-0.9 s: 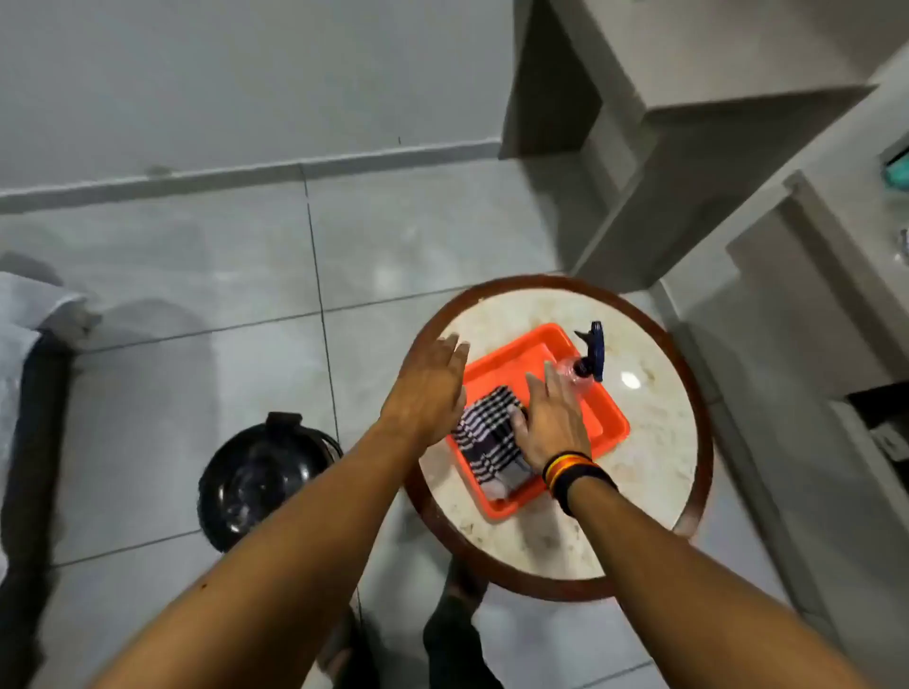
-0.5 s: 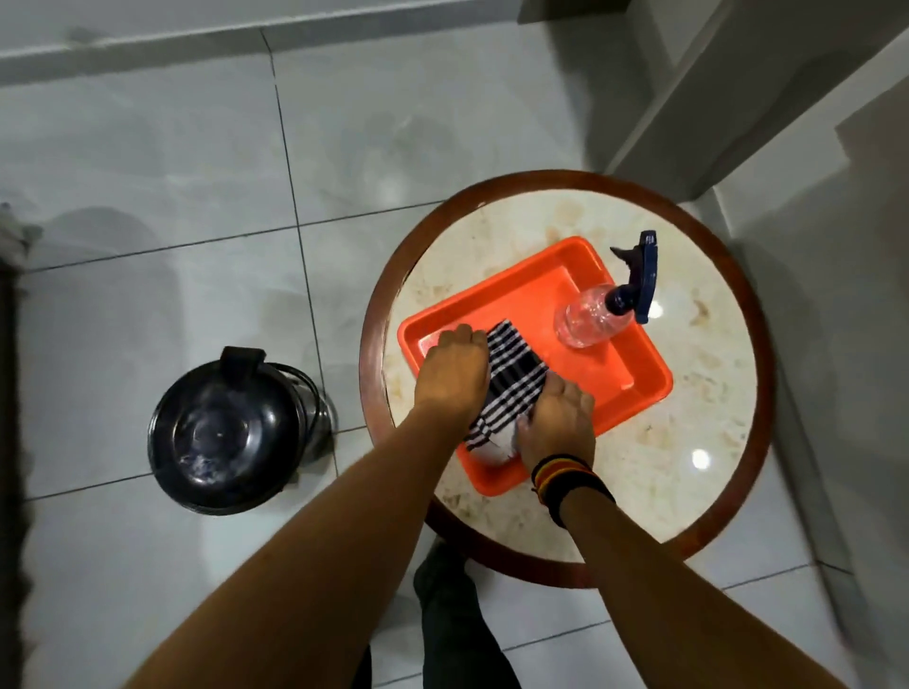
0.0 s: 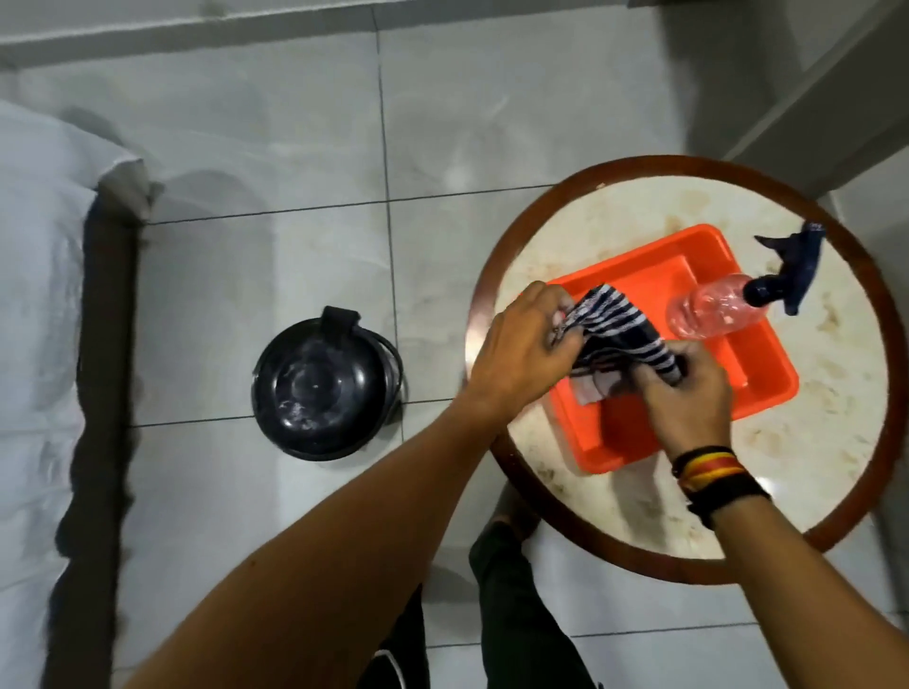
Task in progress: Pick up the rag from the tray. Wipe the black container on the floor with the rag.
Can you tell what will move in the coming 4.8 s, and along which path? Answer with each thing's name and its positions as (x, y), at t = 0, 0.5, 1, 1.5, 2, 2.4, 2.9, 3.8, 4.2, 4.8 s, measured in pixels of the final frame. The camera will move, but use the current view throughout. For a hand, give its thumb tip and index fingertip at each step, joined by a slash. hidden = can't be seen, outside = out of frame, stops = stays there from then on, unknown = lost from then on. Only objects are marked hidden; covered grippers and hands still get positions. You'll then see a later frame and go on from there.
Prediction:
striped checkered rag: (614, 338) (355, 368) (322, 382) (325, 357) (294, 373) (320, 348) (277, 375) (302, 355) (334, 367) (340, 374)
left hand: (573, 328)/(569, 311) (334, 371)/(326, 378) (316, 419)/(314, 423) (348, 414)/(264, 428) (348, 417)/(263, 429) (348, 418)/(263, 424) (347, 417)/(261, 427) (348, 417)/(263, 424) (324, 411)/(260, 417) (283, 401)/(298, 345)
right hand: (634, 370)/(646, 356) (394, 317)/(406, 310) (320, 351)/(328, 322) (317, 377)/(333, 333) (293, 401)/(274, 371) (302, 361)/(306, 324) (259, 394)/(246, 376) (299, 372)/(281, 351) (335, 392)/(322, 369) (344, 403)/(327, 373)

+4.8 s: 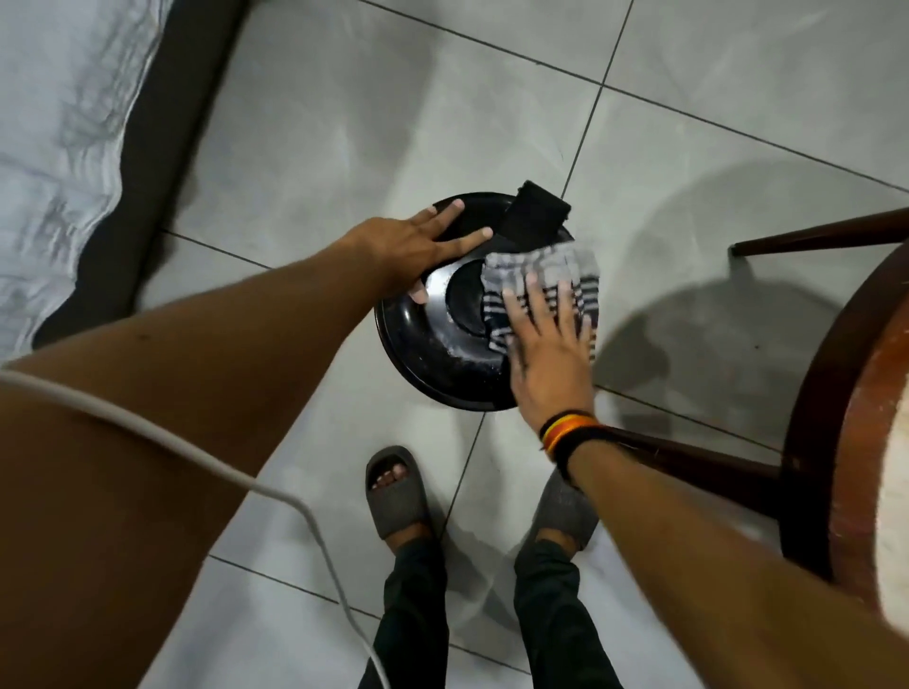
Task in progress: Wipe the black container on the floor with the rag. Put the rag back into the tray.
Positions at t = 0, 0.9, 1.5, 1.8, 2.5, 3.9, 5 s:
striped checkered rag: (540, 297) (482, 349) (511, 382) (426, 355) (543, 330) (504, 350) outside
left hand: (419, 295)/(482, 222) (418, 295)/(517, 253) (410, 295)/(514, 254) (425, 290)/(516, 258) (414, 296)/(514, 253) (467, 326)/(450, 331) outside
right hand: (516, 340)/(513, 284) (468, 406)/(443, 343) (534, 442)/(477, 408) (400, 399)/(375, 358) (531, 366)/(529, 315) (529, 348)/(547, 357) outside

